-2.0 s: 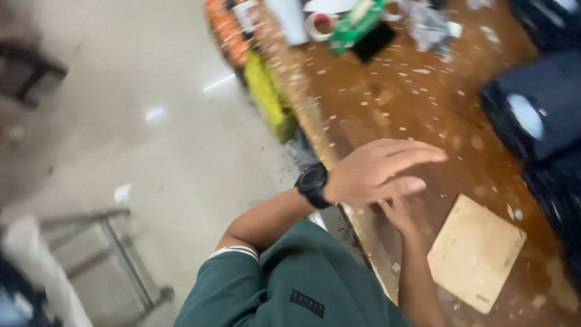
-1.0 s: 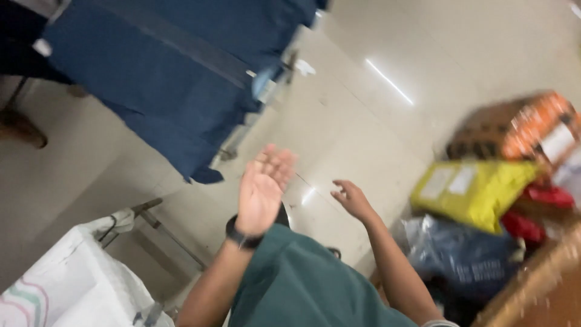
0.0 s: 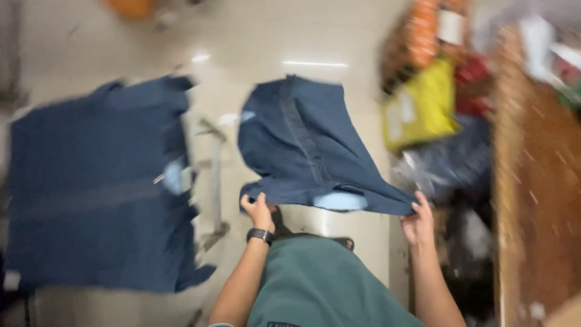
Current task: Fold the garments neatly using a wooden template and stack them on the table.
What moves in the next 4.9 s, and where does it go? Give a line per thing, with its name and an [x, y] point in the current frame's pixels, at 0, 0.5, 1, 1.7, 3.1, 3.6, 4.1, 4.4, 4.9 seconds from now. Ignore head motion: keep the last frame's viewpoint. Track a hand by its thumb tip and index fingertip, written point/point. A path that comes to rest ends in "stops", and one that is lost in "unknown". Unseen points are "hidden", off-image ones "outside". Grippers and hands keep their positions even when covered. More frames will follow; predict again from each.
wooden folding board: outside outside outside outside hidden outside [531, 295] [516, 238] [544, 199]
navy shirt with patterned stripe: [309, 150] [502, 273] outside outside outside outside stops
left hand: [265, 193]/[249, 195] [492, 239]/[503, 209] outside/[566, 282] outside outside outside [576, 213]/outside outside [572, 160]/[580, 155]
right hand: [413, 206]/[419, 195] outside outside outside outside outside unknown

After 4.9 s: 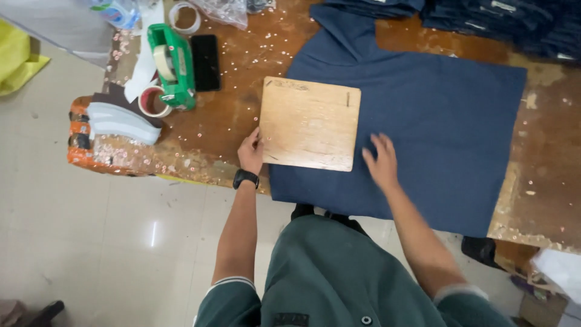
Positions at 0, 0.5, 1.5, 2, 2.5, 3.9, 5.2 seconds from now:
wooden folding board: [310, 124] [302, 109] stops
navy shirt with patterned stripe: [399, 132] [399, 132] [415, 115] [412, 104] [406, 92] [385, 135] [365, 139]
left hand: [262, 140]/[258, 128] [276, 203]/[269, 196] [320, 129]/[320, 115] [327, 106]/[327, 102] [335, 29]/[326, 29] [473, 202]/[479, 187] [434, 195]/[427, 175]
right hand: [367, 150]/[375, 136] [454, 229]/[446, 229] [466, 167]/[476, 161] [487, 147]/[505, 138] [491, 67]/[491, 61] [512, 130]/[521, 119] [453, 153]/[446, 151]

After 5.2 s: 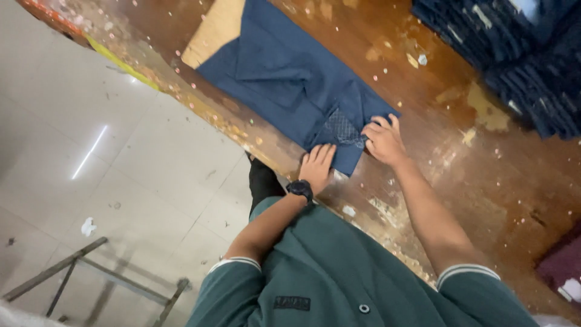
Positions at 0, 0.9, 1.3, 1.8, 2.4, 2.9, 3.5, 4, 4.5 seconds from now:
wooden folding board: [216, 32] [215, 19] [261, 61] [277, 118] [325, 163] [384, 111] stops
navy shirt with patterned stripe: [295, 86] [234, 42] [212, 3] [248, 58] [252, 39] [248, 41] [266, 54] outside outside
left hand: [331, 171]/[333, 147] [200, 65]/[194, 74] [171, 67]/[171, 68] [220, 122]/[218, 104] [235, 72]/[237, 57] [221, 79]/[206, 70] [243, 48]/[242, 30] outside outside
right hand: [367, 140]/[363, 136] [249, 5]/outside [278, 0]/outside [296, 133]/[299, 130] [350, 196]/[350, 195] [313, 59]/[337, 63] [291, 63]/[299, 66] outside outside

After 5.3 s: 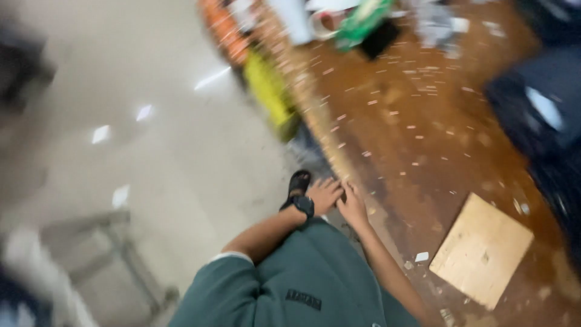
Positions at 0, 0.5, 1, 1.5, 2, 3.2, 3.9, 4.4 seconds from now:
navy shirt with patterned stripe: hidden [87, 101] [87, 101] [243, 176] [321, 235] [420, 215] [345, 109] [374, 122]
left hand: [334, 206]/[342, 191] [278, 180]/[276, 170] [217, 219]/[223, 208] [295, 277]/[298, 273] [324, 287]/[329, 283] [317, 210]/[313, 214] [256, 131]/[250, 117] [305, 105]/[299, 90]
right hand: [338, 198]/[342, 184] [331, 218]/[335, 208] [316, 172]/[316, 164] [355, 157]/[357, 150] [426, 225]/[430, 213] [505, 152]/[507, 139] [357, 135]/[365, 120] [406, 142]/[419, 134]

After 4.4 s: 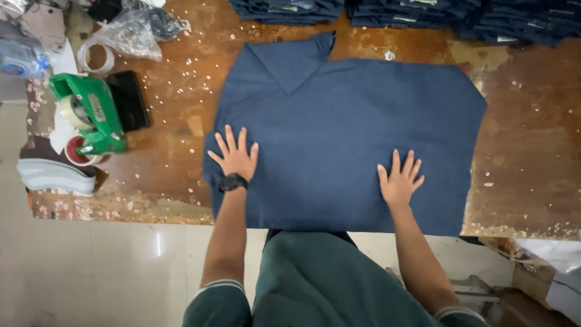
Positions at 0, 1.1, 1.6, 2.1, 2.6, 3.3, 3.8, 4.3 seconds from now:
wooden folding board: hidden hidden hidden [509, 132] [535, 97] [242, 160] [239, 155] [244, 151]
left hand: [255, 146]/[244, 130] [374, 174]/[381, 156] [377, 180]/[385, 161] [377, 183]/[387, 165] [313, 185]/[314, 173] [191, 195]/[185, 185] [189, 182]/[184, 174] [195, 184]/[189, 178]
right hand: [380, 167]/[395, 152] [469, 138]/[476, 136] [455, 141]/[456, 140] [540, 141]/[534, 141] outside [274, 119]/[280, 113] [324, 223]/[330, 208] [344, 230]/[361, 215]

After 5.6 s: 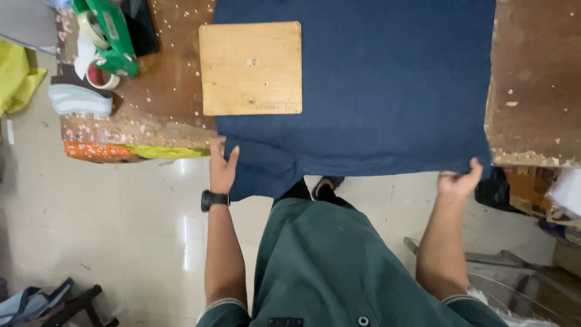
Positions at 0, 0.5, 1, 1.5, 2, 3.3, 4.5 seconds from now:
navy shirt with patterned stripe: [354, 95] [358, 52] [358, 48] [354, 48] [354, 48] [348, 76] [354, 75]
left hand: [235, 146]/[226, 135] [234, 49]/[227, 41] [301, 72]/[302, 51] [305, 62]/[302, 41] outside [221, 44]/[214, 44] [223, 69]/[217, 67]
right hand: [470, 156]/[470, 151] [489, 74]/[496, 78] [390, 87]/[404, 72] [410, 68]/[422, 50] outside [483, 56]/[480, 45] [285, 37]/[286, 32]

